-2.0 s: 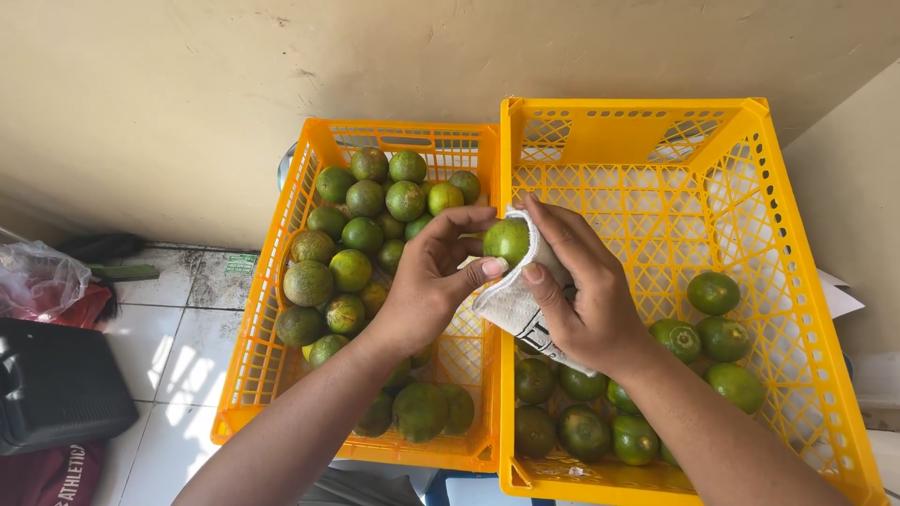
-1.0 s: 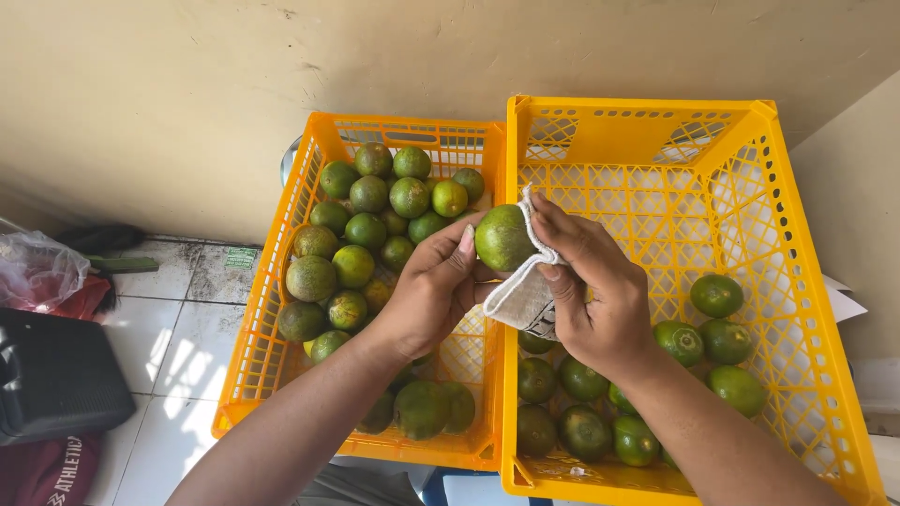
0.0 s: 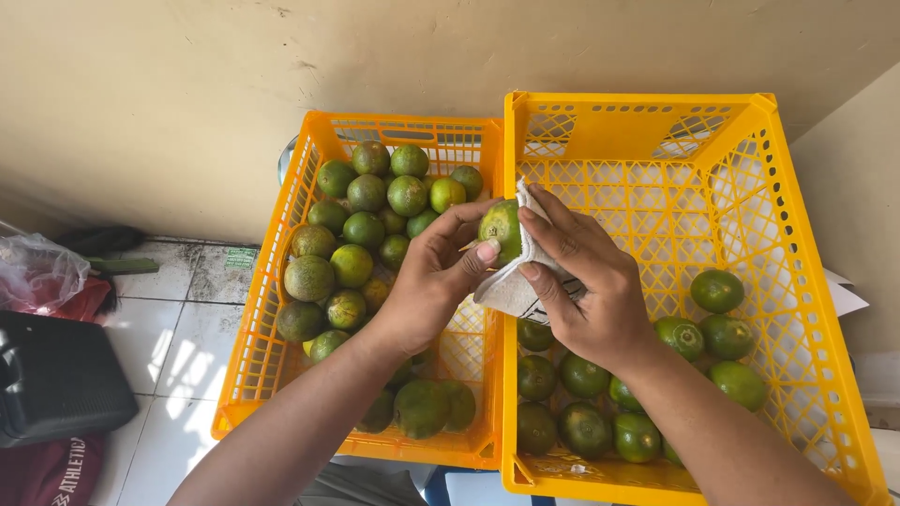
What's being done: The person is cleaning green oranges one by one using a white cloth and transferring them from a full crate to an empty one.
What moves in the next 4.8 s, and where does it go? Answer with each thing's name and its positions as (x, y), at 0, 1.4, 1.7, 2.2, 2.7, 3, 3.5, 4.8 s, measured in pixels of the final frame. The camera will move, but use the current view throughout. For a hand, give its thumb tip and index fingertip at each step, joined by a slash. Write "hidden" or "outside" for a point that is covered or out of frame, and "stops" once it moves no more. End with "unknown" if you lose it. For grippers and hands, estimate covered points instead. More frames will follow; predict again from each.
white printed cloth: (523, 278) (523, 293) (518, 287) (517, 290) (519, 293) (522, 304) (521, 290) (521, 292)
left hand: (489, 245)/(500, 203) (482, 238)/(489, 211) (492, 244)/(502, 217) (501, 249)/(510, 211) (472, 226)/(502, 218) (473, 226)/(495, 214) (481, 230)/(503, 198) (502, 253)/(496, 215)
right hand: (527, 262)/(517, 208) (536, 262)/(520, 207) (529, 257)/(521, 200) (523, 269)/(522, 206) (530, 266)/(523, 202) (542, 267)/(521, 207) (526, 269)/(531, 200) (540, 250)/(534, 200)

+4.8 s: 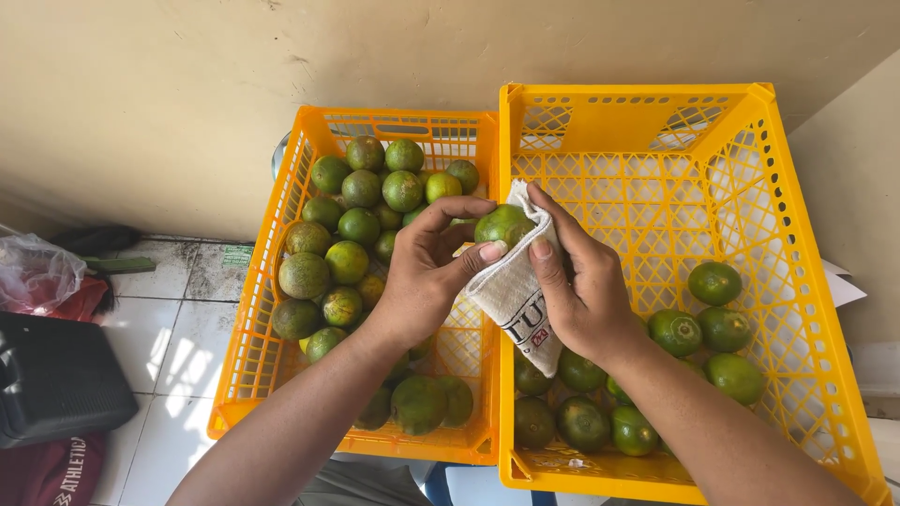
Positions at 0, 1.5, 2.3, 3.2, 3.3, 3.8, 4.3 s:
green orange: (503, 231) (498, 236) (483, 219) (487, 222) stops
left hand: (498, 248)/(491, 209) (481, 242)/(500, 203) (458, 210)/(483, 195) (465, 212)/(487, 194) stops
right hand: (536, 245)/(530, 194) (544, 252)/(516, 210) (526, 262)/(498, 230) (531, 256)/(513, 230) (533, 253)/(513, 231) (538, 245)/(521, 214) (535, 252)/(518, 221)

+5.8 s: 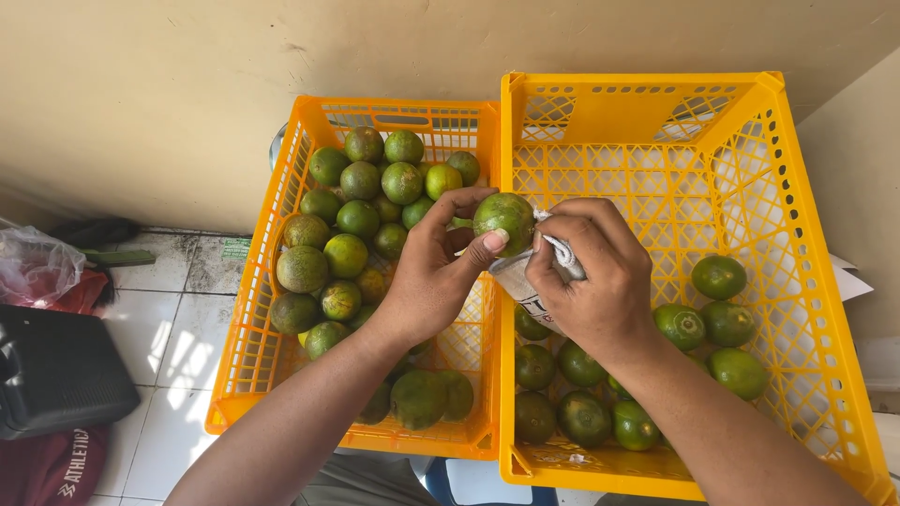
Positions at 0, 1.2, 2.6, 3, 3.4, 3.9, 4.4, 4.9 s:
green orange: (503, 224) (482, 205) (464, 203) (473, 214) (505, 214) (525, 223) (652, 232) (673, 274)
white printed cloth: (533, 274) (526, 257) (497, 215) (500, 216) (512, 213) stops
left hand: (499, 232)/(495, 192) (467, 203)/(471, 174) (453, 194)/(449, 179) (463, 203)/(459, 190) (475, 215)/(486, 171) (502, 222)/(508, 194) (570, 323)/(568, 286) (563, 315)/(562, 282)
right hand: (546, 236)/(541, 235) (524, 249)/(526, 176) (490, 256)/(497, 199) (513, 249)/(516, 195) (519, 242)/(515, 179) (531, 247)/(531, 192) (658, 250)/(652, 210) (687, 278)/(678, 257)

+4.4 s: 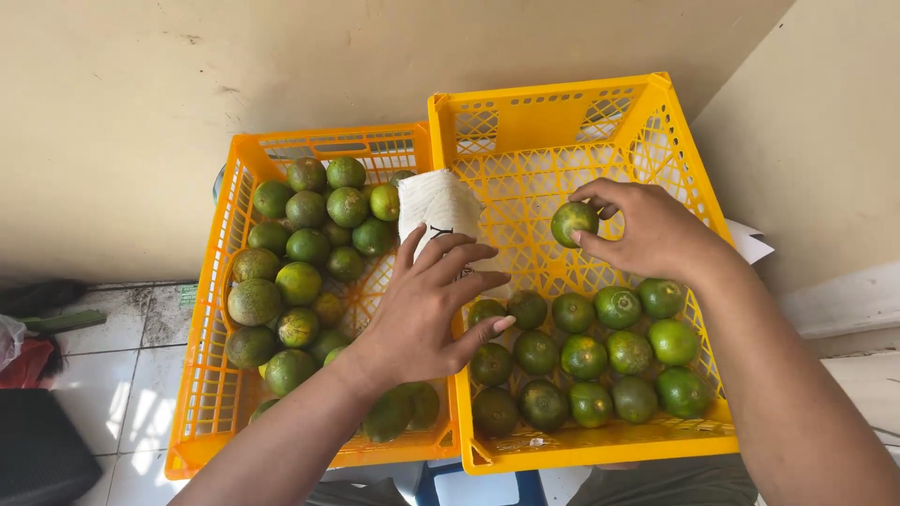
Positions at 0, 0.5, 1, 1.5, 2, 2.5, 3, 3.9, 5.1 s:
green orange: (574, 224) (612, 259) (615, 261) (616, 261) (619, 260) (601, 268) stops
white printed cloth: (440, 218) (440, 218) (440, 218) (440, 218) (440, 218) (440, 218) (436, 218) (446, 215) (418, 198)
green orange: (346, 263) (346, 263) (346, 263) (346, 263) (346, 263) hidden hidden hidden (419, 240)
left hand: (505, 319)/(500, 285) (500, 313)/(497, 282) (497, 305)/(498, 277) (497, 300)/(496, 276) (490, 287)/(488, 266) (425, 241)/(393, 211) (411, 230)/(394, 194) (386, 276)/(359, 253) (374, 209)/(437, 249)
right hand: (584, 239)/(576, 203) (624, 260)/(615, 243) (625, 263)/(616, 243) (626, 262)/(615, 244) (631, 265)/(616, 243) (584, 212)/(570, 188) (439, 277)/(443, 217) (445, 238)/(449, 222) (458, 249)/(416, 194)

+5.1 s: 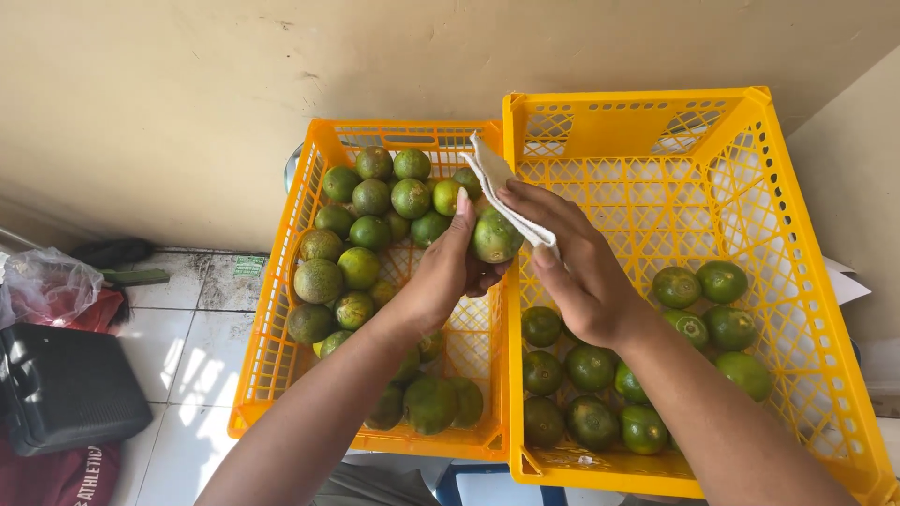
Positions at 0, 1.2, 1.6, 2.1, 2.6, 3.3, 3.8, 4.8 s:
white printed cloth: (506, 194) (520, 229) (517, 218) (526, 234) (520, 237) (522, 241) (525, 243) (513, 252)
green orange: (496, 236) (489, 219) (501, 223) (498, 219) (498, 222) (500, 217) (494, 217) (488, 221)
left hand: (454, 201)/(506, 248) (498, 235)/(475, 204) (508, 248)/(503, 202) (484, 223)/(499, 185) (477, 223)/(490, 194) (485, 232)/(497, 188) (492, 238)/(490, 197) (455, 212)/(481, 193)
right hand: (544, 249)/(502, 191) (509, 257)/(514, 195) (531, 241)/(513, 198) (521, 242)/(519, 185) (521, 249)/(514, 189) (522, 238)/(520, 185) (515, 244)/(511, 191) (515, 250)/(511, 190)

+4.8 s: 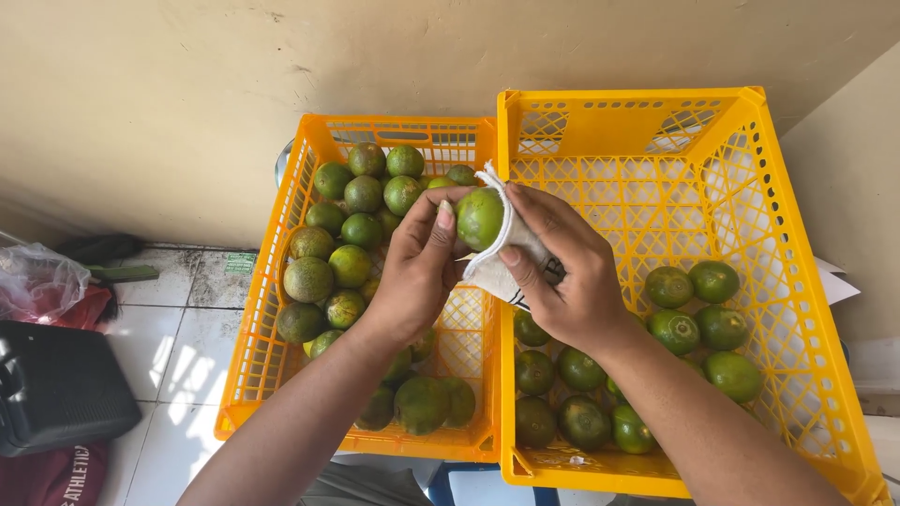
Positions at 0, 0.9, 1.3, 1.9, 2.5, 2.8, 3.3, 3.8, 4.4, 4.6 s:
white printed cloth: (506, 250) (508, 249) (509, 245) (513, 247) (509, 257) (514, 262) (513, 261) (515, 257) (517, 269) (505, 266)
green orange: (481, 219) (488, 227) (488, 222) (489, 214) (489, 230) (496, 223) (502, 231) (504, 228) (500, 229) (489, 238)
left hand: (447, 210)/(473, 191) (492, 247)/(495, 190) (472, 226)/(484, 193) (472, 225)/(485, 189) (463, 224)/(482, 204) (477, 236)/(488, 195) (490, 242)/(499, 204) (496, 247)/(502, 196) (492, 253)/(501, 203) (458, 229)/(473, 212)
right hand: (508, 248)/(504, 187) (515, 252)/(506, 189) (500, 252)/(502, 190) (502, 245)/(506, 183) (510, 249)/(503, 191) (523, 239)/(513, 182) (523, 244)/(514, 187) (526, 243)/(519, 182) (519, 248)/(515, 186) (501, 259)/(497, 195)

